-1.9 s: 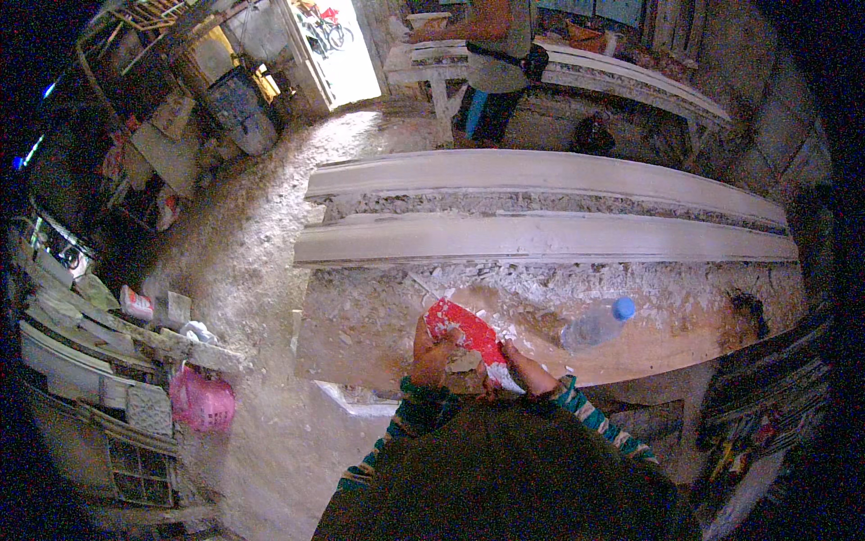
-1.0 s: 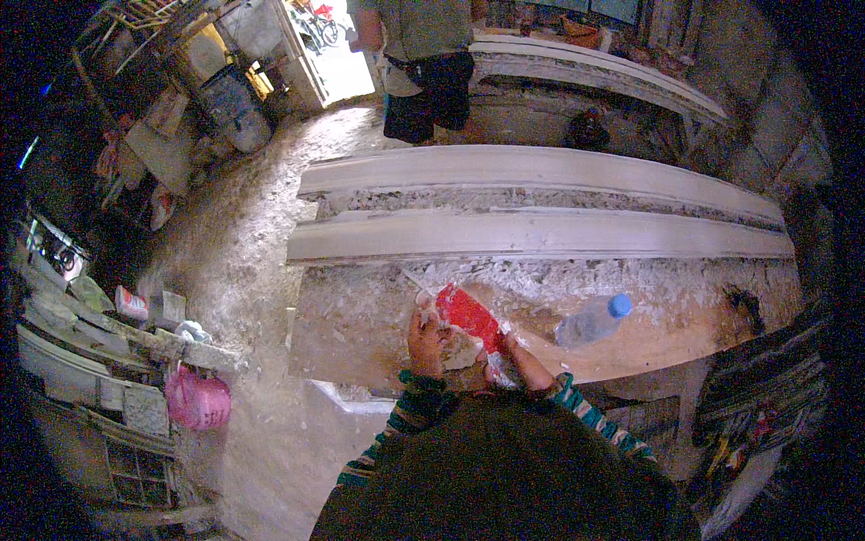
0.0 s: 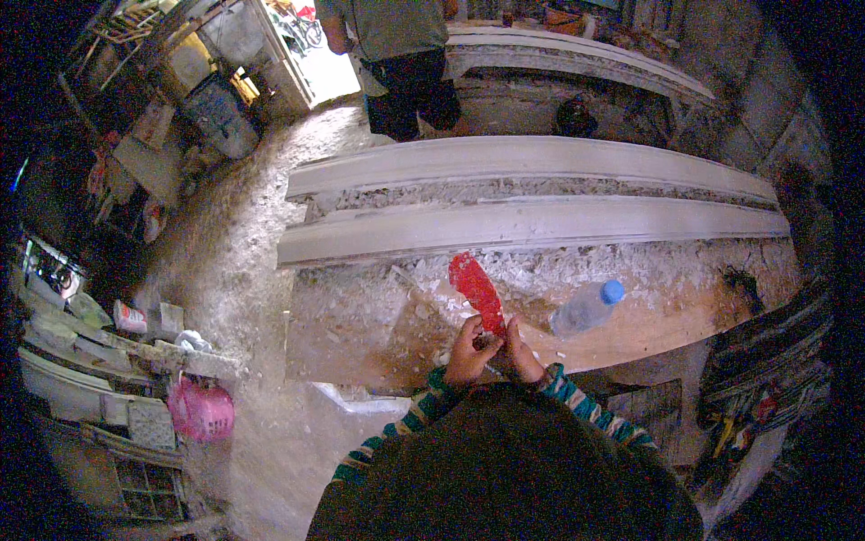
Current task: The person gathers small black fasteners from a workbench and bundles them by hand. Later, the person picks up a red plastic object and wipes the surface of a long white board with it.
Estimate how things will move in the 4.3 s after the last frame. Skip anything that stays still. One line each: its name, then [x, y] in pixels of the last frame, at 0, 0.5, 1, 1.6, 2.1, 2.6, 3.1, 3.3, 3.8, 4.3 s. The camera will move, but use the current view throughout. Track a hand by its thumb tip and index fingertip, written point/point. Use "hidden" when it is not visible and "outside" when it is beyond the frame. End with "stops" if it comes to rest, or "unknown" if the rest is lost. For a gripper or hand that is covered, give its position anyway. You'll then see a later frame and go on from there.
red curved plastic scraper: [481, 296] [481, 297] [477, 303] [476, 304] [509, 296] [520, 299] [523, 301] [522, 300] [478, 304] [463, 359]
left hand: [499, 342]/[485, 316] [494, 342]/[482, 317] [494, 341]/[485, 325] [491, 342]/[485, 325] [504, 360]/[484, 318] [492, 354]/[481, 327] [487, 354]/[475, 324] [483, 351]/[474, 326] [439, 344]/[434, 323] [426, 361]/[429, 356]
right hand: [515, 317]/[477, 330] [509, 322]/[488, 337] [507, 323]/[480, 336] [507, 328]/[489, 337] [518, 321]/[491, 327] [499, 338]/[492, 332] [493, 344]/[495, 332] [492, 343]/[494, 330] [494, 352]/[496, 339] [487, 365]/[487, 330]

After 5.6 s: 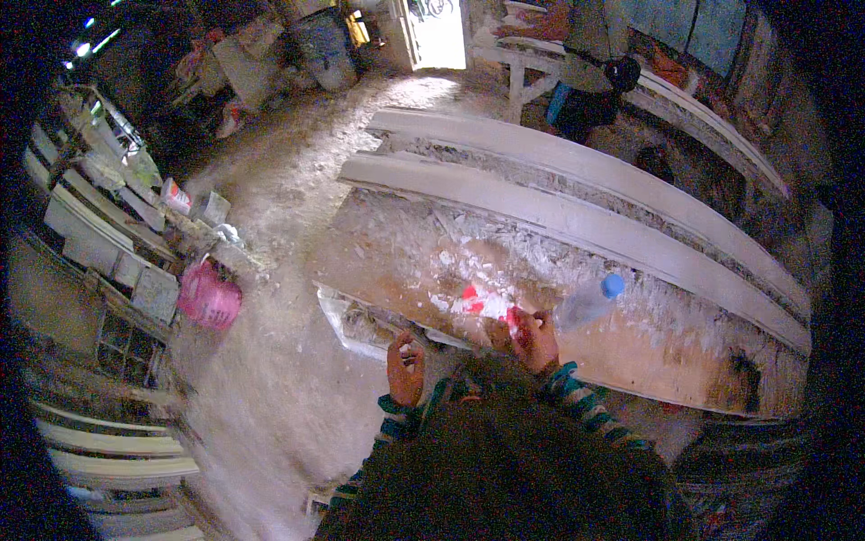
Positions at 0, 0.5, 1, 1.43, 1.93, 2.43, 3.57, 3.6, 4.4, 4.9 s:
red curved plastic scraper: [489, 306] [513, 345] [528, 311] [514, 337] [511, 330] [495, 346] [475, 335] [475, 335] [481, 336] [480, 342]
left hand: [420, 355]/[408, 337] [499, 366]/[495, 344] [482, 367]/[485, 350] [475, 350]/[471, 324] [485, 329]/[470, 295] [486, 310]/[485, 301] [451, 315]/[449, 306] [451, 315]/[449, 306] [458, 319]/[451, 323] [461, 327]/[457, 329]
right hand: [516, 339]/[518, 313] [531, 346]/[515, 340] [515, 356]/[530, 333] [524, 380]/[533, 355] [527, 378]/[530, 345] [528, 359]/[504, 345] [529, 341]/[528, 344] stops

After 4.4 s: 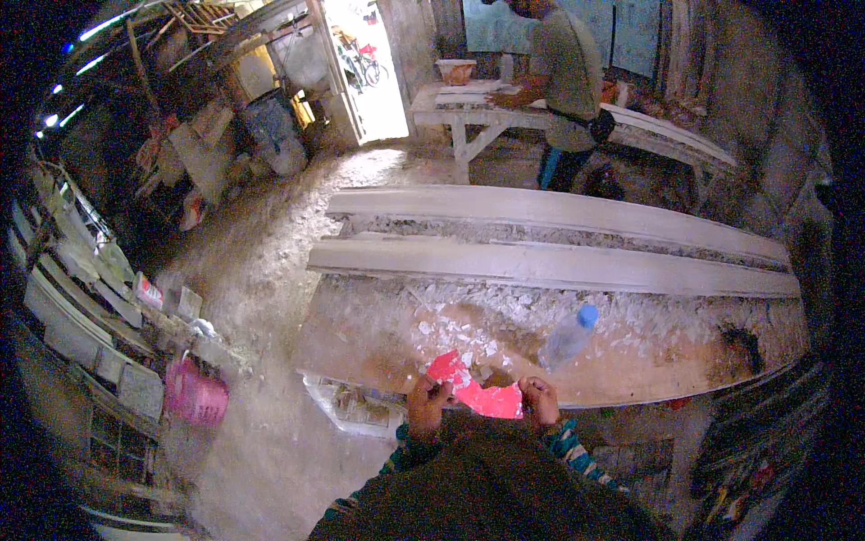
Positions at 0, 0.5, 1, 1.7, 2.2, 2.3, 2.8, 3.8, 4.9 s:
red curved plastic scraper: [474, 394] [475, 399] [474, 400] [426, 407] [378, 349] [376, 348] [406, 351] [430, 333] [430, 340]
left hand: [449, 382]/[443, 388] [454, 389]/[451, 391] [453, 394]/[448, 391] [398, 392]/[394, 383] [351, 340]/[351, 329] [348, 337]/[348, 328] [379, 348]/[382, 341] [404, 328]/[403, 327] [398, 336]/[401, 337]
right hand: [523, 379]/[522, 391] [521, 382]/[516, 388] [516, 384]/[511, 386] [474, 399]/[471, 399] [432, 341]/[435, 344] [428, 344]/[430, 347] [457, 342]/[461, 344] [483, 329]/[482, 329] [464, 344]/[464, 339]

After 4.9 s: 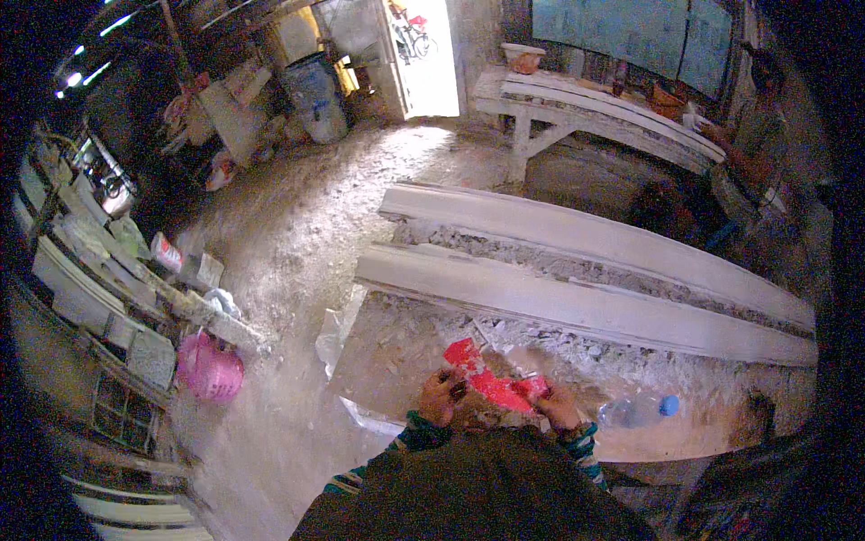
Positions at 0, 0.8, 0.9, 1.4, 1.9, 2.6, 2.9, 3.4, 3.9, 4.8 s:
red curved plastic scraper: [491, 383] [512, 365] [512, 366] [506, 375] [497, 377] [489, 382] [495, 377] stops
left hand: [456, 372]/[457, 373] [445, 303]/[454, 308] [445, 303]/[451, 308] [437, 297]/[437, 313] [429, 296]/[430, 309] [397, 292]/[399, 301] [392, 290]/[396, 298] [385, 285]/[390, 294] stops
right hand: [529, 394]/[527, 386] [539, 384]/[546, 371] [540, 385]/[547, 371] [534, 388]/[537, 378] [528, 392]/[528, 384] stops

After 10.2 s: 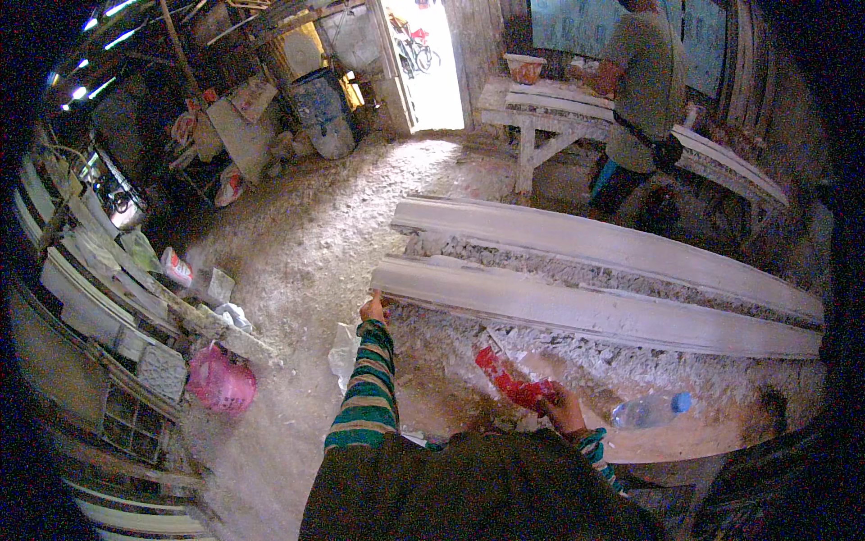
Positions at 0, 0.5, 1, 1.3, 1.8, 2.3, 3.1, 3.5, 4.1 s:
left hand: [374, 287]/[384, 299] [381, 290]/[385, 305] [383, 291]/[380, 307] [381, 296]/[378, 305] [387, 296]/[386, 306] [406, 296]/[404, 301] [405, 294]/[403, 305] [416, 313]/[418, 319] [453, 315]/[451, 323]

